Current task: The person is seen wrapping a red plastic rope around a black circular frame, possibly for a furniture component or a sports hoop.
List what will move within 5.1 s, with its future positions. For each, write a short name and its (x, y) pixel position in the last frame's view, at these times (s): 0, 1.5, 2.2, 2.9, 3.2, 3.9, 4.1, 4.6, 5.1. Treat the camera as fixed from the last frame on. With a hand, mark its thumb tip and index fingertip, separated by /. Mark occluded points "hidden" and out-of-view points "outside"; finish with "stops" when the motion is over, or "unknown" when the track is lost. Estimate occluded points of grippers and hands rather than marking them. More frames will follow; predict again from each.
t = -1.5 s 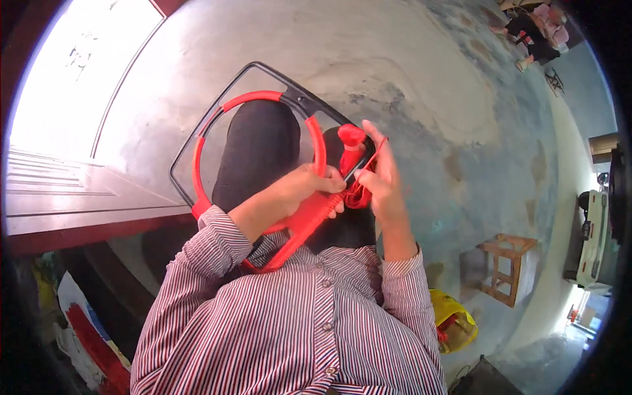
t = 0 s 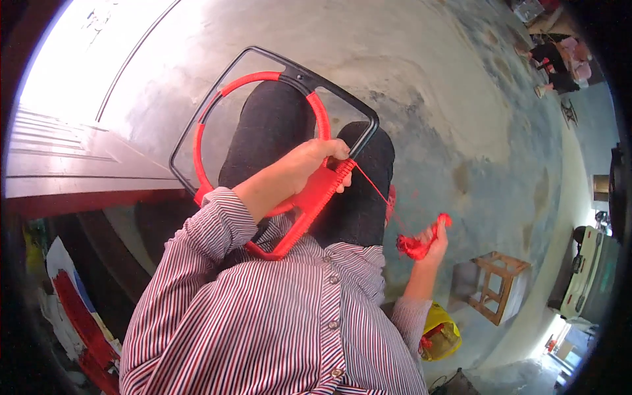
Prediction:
bundle of red plastic rope: (421, 240) (452, 264) (417, 233) (356, 206) (355, 181) (442, 262) (402, 219) (387, 251) (381, 159)
left hand: (346, 150)/(347, 158) (349, 167)/(348, 175) (350, 164)/(348, 172) (334, 188)/(331, 192) (336, 191)/(332, 193) (341, 163)/(339, 169) (340, 172)/(339, 175) (341, 161)/(342, 164) (320, 142)/(326, 122)
right hand: (445, 220)/(436, 221) (473, 255)/(472, 232) (423, 213)/(423, 207) (346, 197)/(360, 160) (351, 166)/(362, 149) (466, 248)/(462, 252) (400, 201)/(404, 199) (371, 244)/(378, 252) (355, 157)/(359, 146)

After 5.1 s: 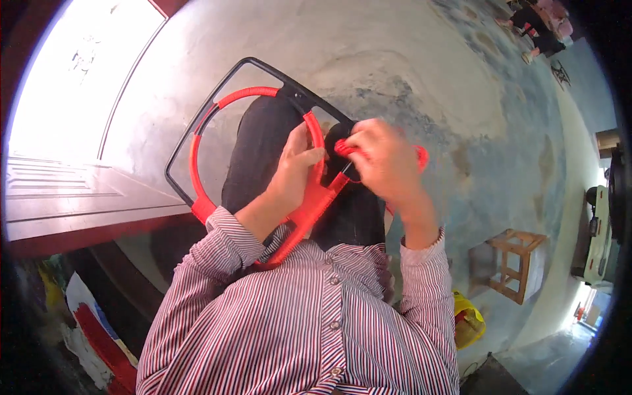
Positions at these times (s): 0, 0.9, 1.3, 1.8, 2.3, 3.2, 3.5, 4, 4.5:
bundle of red plastic rope: (380, 153) (347, 151) (380, 176) (421, 207) (409, 269) (356, 176) (365, 144) (479, 248) (388, 209)
left hand: (317, 145)/(321, 125) (326, 149)/(341, 152) (338, 157)/(347, 161) (347, 172)/(348, 179) (348, 158)/(349, 167) (346, 178)/(342, 181) (346, 174)/(344, 177) (345, 160)/(346, 165) (341, 159)/(343, 164)
right hand: (354, 155)/(357, 144) (404, 166)/(402, 162) (394, 190)/(404, 178) (426, 186)/(429, 175) (402, 267)/(405, 259) (348, 162)/(352, 127) (382, 145)/(400, 126) (496, 234)/(496, 228) (373, 192)/(378, 200)

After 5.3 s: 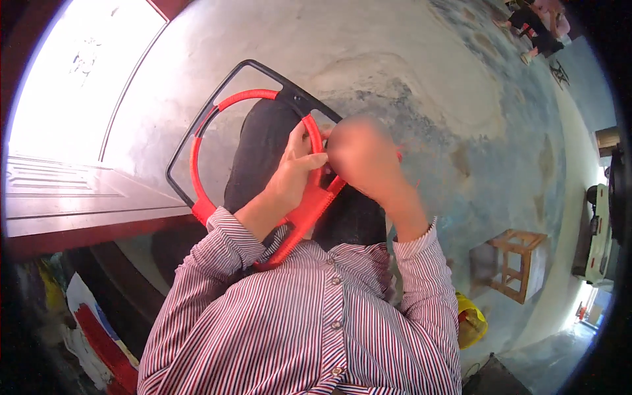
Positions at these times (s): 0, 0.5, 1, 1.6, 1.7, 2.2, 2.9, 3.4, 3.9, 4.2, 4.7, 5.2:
bundle of red plastic rope: (398, 155) (347, 139) (479, 246) (391, 230) (436, 217) (360, 201) (374, 210) (424, 265) (380, 175) (361, 157) (338, 147) (396, 195)
left hand: (320, 149)/(317, 121) (328, 148)/(345, 153) (341, 164)/(345, 171) (344, 163)/(345, 168) (344, 163)/(346, 167) (341, 180)/(340, 185) (341, 167)/(341, 170) (336, 151)/(339, 156) (319, 146)/(321, 129) (318, 145)/(336, 144) (315, 139)/(337, 143) (326, 153)/(343, 158)
right hand: (343, 152)/(341, 143) (357, 178)/(369, 172) (498, 238)/(499, 221) (382, 224)/(387, 214) (443, 199)/(445, 187) (353, 187)/(362, 144) (389, 217)/(391, 203) (438, 237)/(431, 242) (380, 143)/(377, 128) (380, 125)/(387, 116) (364, 183)/(369, 172) (413, 196)/(415, 175)

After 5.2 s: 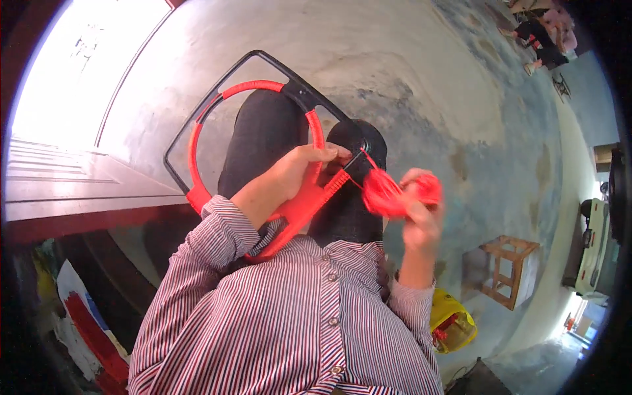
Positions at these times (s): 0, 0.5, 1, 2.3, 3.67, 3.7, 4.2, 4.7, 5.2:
bundle of red plastic rope: (398, 194) (453, 312) (352, 219) (438, 236) (377, 206) (381, 207) (403, 219) (361, 151) (345, 144)
left hand: (330, 148)/(346, 154) (341, 167)/(344, 160) (326, 146)/(350, 153) (349, 170)/(347, 180) (347, 167)/(344, 172) (347, 167)/(344, 172) (343, 164)/(346, 167) (326, 145)/(334, 129) (332, 144)/(349, 151)
right hand: (414, 196)/(418, 175) (482, 308)/(461, 308) (355, 208)/(361, 177) (456, 210)/(448, 218) (367, 183)/(367, 191) (364, 189)/(365, 198) (397, 202)/(399, 203) (352, 150)/(361, 131) (369, 182)/(373, 179)

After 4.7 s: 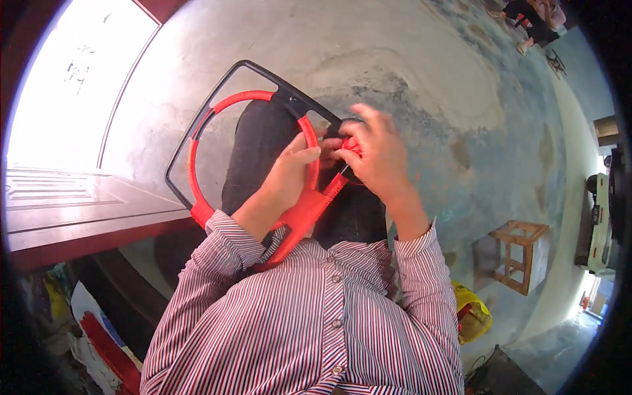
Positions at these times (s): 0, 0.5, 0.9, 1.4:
bundle of red plastic rope: (354, 150) (338, 144) (452, 226) (375, 212)
left hand: (317, 148)/(325, 130) (323, 146)/(342, 151) (335, 170)/(344, 176) (341, 177)/(348, 166)
right hand: (345, 149)/(351, 130) (366, 180)/(370, 176) (479, 246)/(483, 226) (365, 200)/(369, 191)

